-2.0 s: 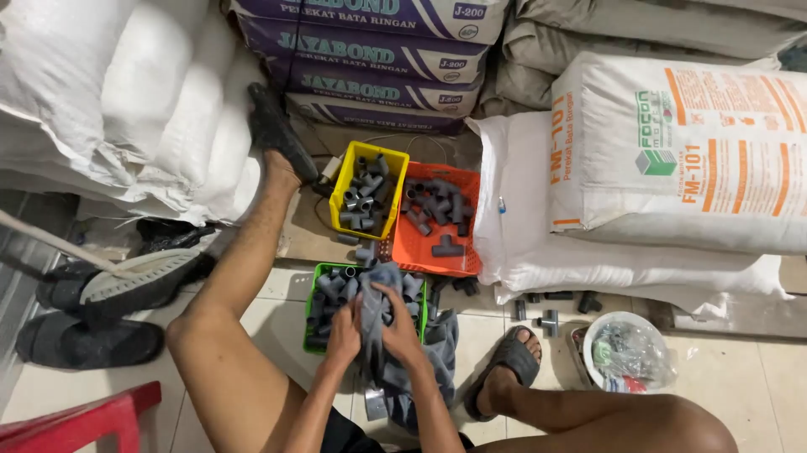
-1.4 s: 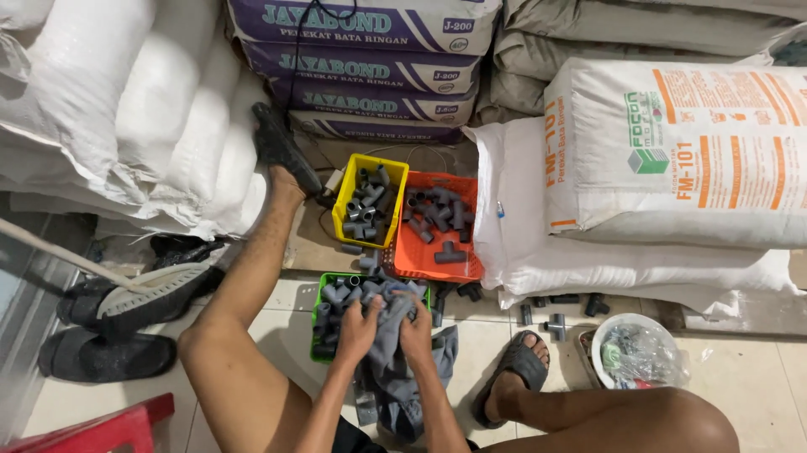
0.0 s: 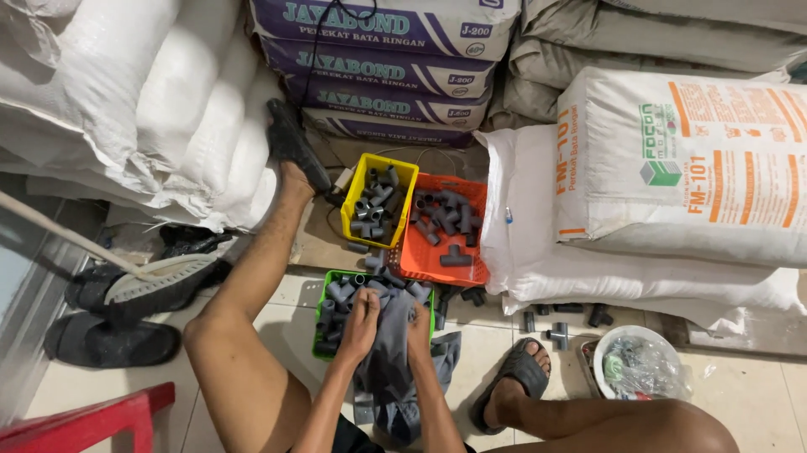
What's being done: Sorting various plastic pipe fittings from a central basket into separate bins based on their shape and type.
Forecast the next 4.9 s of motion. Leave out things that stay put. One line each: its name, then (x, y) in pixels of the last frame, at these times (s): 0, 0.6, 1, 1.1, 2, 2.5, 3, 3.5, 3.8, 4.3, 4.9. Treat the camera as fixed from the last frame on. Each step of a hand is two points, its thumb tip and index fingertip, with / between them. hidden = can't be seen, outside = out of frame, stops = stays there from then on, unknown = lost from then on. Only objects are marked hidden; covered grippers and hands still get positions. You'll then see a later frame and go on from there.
gray cloth rag: (395, 355) (391, 361) (390, 361) (396, 359) (399, 367) (394, 370) (391, 374) (398, 383) (387, 367) (383, 371) (392, 367)
gray PVC tee fitting: (378, 297) (383, 300) (385, 301) (390, 303) (384, 303) (379, 297) (380, 309) (401, 307) (368, 300) (371, 309) (384, 300)
left hand: (376, 286)/(374, 283) (386, 295)/(380, 281) (385, 292)/(382, 285) (389, 295)/(381, 308) (377, 304)/(381, 309) (368, 295)/(373, 293) (377, 301)/(378, 293) (421, 311)/(413, 305) (353, 288)/(364, 278) (368, 309)/(385, 274) (384, 291)/(397, 289)
right hand: (389, 307)/(392, 307) (390, 315)/(388, 303) (386, 305)/(389, 296) (399, 300)/(402, 290) (392, 318)/(392, 304) (385, 324)/(385, 293) (387, 331)/(384, 322) (392, 332)/(401, 315) (401, 330)/(399, 309) (384, 325)/(375, 307) (407, 315)/(404, 312)

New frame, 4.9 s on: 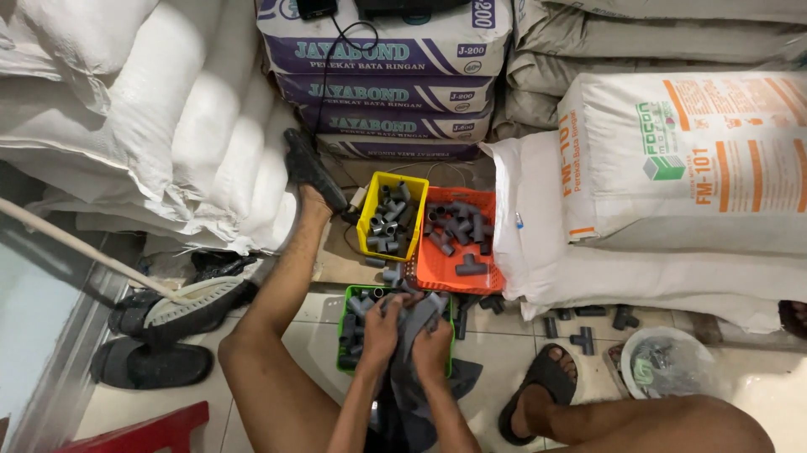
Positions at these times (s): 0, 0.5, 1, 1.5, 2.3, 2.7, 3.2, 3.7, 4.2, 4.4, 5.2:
left hand: (398, 300)/(411, 298) (388, 300)/(405, 307) (400, 304)/(406, 306) (414, 299)/(408, 283) (400, 297)/(412, 286) (398, 300)/(404, 301) (373, 305)/(385, 288) (376, 292)/(389, 284) (402, 304)/(403, 310) (388, 298)/(394, 301) (378, 301)/(384, 295)
right hand: (423, 324)/(420, 321) (424, 320)/(412, 316) (429, 318)/(428, 301) (426, 314)/(428, 299) (420, 321)/(432, 297) (421, 318)/(416, 316) (418, 319)/(413, 313) (412, 325)/(411, 336) (421, 320)/(408, 311) (439, 329)/(431, 319) (414, 314)/(418, 301)

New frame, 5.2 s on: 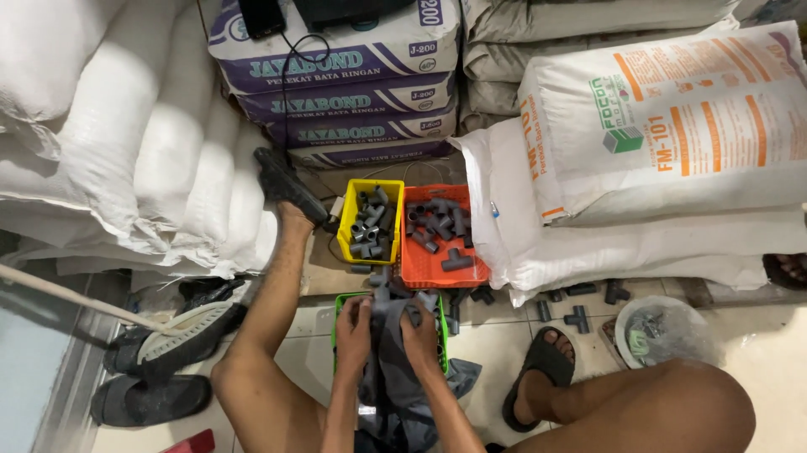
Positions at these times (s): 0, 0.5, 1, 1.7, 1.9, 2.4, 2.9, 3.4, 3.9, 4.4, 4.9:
gray cloth rag: (397, 375) (400, 377) (400, 380) (403, 383) (402, 379) (396, 385) (399, 386) (409, 378) (407, 392) (403, 377) (403, 362)
gray PVC tee fitting: (378, 315) (381, 310) (382, 318) (384, 320) (379, 311) (368, 314) (369, 315) (386, 311) (386, 324) (383, 307) (423, 283)
left hand: (366, 305)/(372, 299) (386, 317)/(385, 298) (368, 313)/(376, 312) (367, 310)/(373, 311) (375, 313)/(373, 307) (352, 312)/(361, 307) (373, 319)/(371, 319) (377, 314)/(386, 311) (384, 327)/(381, 324) (374, 338)/(377, 308) (354, 333)/(354, 331)
right hand: (403, 314)/(407, 300) (408, 317)/(407, 310) (395, 329)/(398, 309) (384, 337)/(387, 311) (397, 317)/(395, 304) (378, 339)/(376, 304) (382, 338)/(381, 300) (405, 318)/(398, 313) (404, 314)/(401, 307) (396, 323)/(399, 304) (432, 297)/(429, 289)

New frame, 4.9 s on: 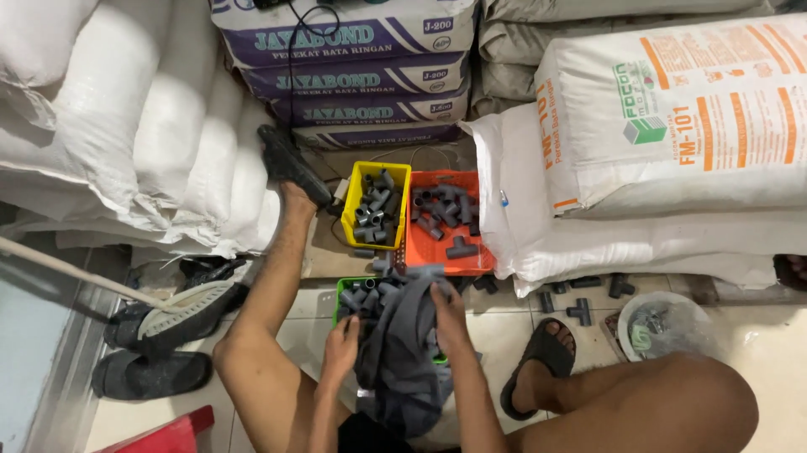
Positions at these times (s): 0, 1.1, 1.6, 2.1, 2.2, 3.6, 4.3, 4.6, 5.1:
gray cloth rag: (403, 352) (417, 352) (414, 359) (488, 359) (500, 362) (452, 333) (472, 338) stops
gray PVC tee fitting: hidden hidden (340, 322) (346, 319) (346, 319) (366, 310) (405, 323) (407, 327) (395, 329)
left hand: (355, 321)/(355, 319) (348, 339)/(331, 332) (351, 320)/(333, 317) (356, 315)/(343, 317) (357, 316)/(344, 317) (357, 313)/(360, 311) (408, 333)/(407, 318) (406, 337)/(403, 325) (386, 327)/(401, 333)
right hand: (436, 287)/(432, 280) (462, 304)/(458, 262) (434, 301)/(437, 304) (619, 305)/(606, 301) (640, 315)/(627, 306) (372, 349)/(369, 339) (433, 304)/(429, 294) (418, 307)/(417, 319) (397, 318)/(416, 310)

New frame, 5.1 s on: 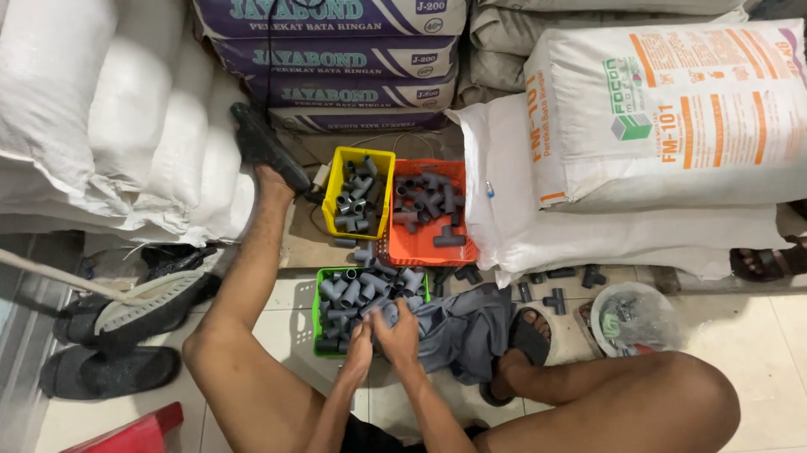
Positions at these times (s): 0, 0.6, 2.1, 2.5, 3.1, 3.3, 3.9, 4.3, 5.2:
gray PVC tee fitting: (376, 320) (378, 322) (384, 317) (371, 308) (363, 319) (364, 319) (355, 320) (360, 320) (386, 306)
left hand: (365, 318)/(380, 323) (366, 317)/(376, 330) (387, 317)/(381, 323) (358, 293)/(356, 298) (351, 299)/(364, 302) (345, 297)/(367, 303) (342, 298)/(349, 295) (350, 297)/(355, 304) (388, 307)/(381, 300)
right hand: (379, 309)/(397, 301) (381, 301)/(390, 308) (401, 290)/(396, 303) (398, 292)/(380, 300) (412, 283)/(406, 300) (408, 288)/(400, 285) (379, 304)/(383, 288) (363, 309)/(380, 292) (400, 296)/(390, 315)

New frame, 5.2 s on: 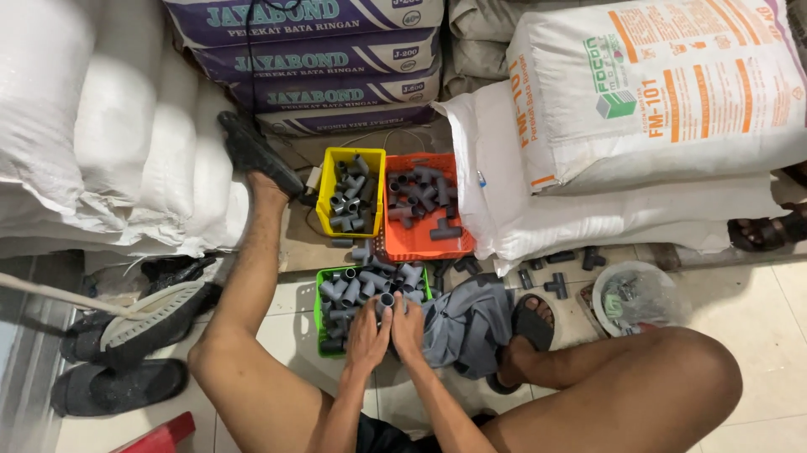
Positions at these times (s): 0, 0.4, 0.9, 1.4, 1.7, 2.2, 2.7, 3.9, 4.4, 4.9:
gray cloth rag: (460, 325) (458, 323) (452, 324) (457, 329) (459, 327) (461, 328) (459, 326) (434, 322) (452, 326) (464, 323)
gray PVC tee fitting: (385, 306) (374, 324) (362, 305) (368, 314) (381, 307) (383, 315) (372, 317) (356, 320) (363, 305) (380, 309)
left hand: (386, 307)/(380, 300) (377, 304)/(368, 306) (359, 303)/(348, 306) (377, 324)/(371, 309) (385, 318)/(380, 306) (388, 324)/(379, 311) (359, 308)/(370, 325) (356, 313)/(361, 310) (348, 308)/(353, 304) (377, 313)/(375, 300)
right hand: (398, 295)/(390, 315) (380, 299)/(381, 304) (395, 298)/(396, 298) (376, 313)/(378, 323) (387, 304)/(399, 299) (403, 297)/(402, 304) (385, 305)/(388, 319) (349, 333)/(354, 322) (365, 319)/(383, 338) (394, 302)/(399, 327)

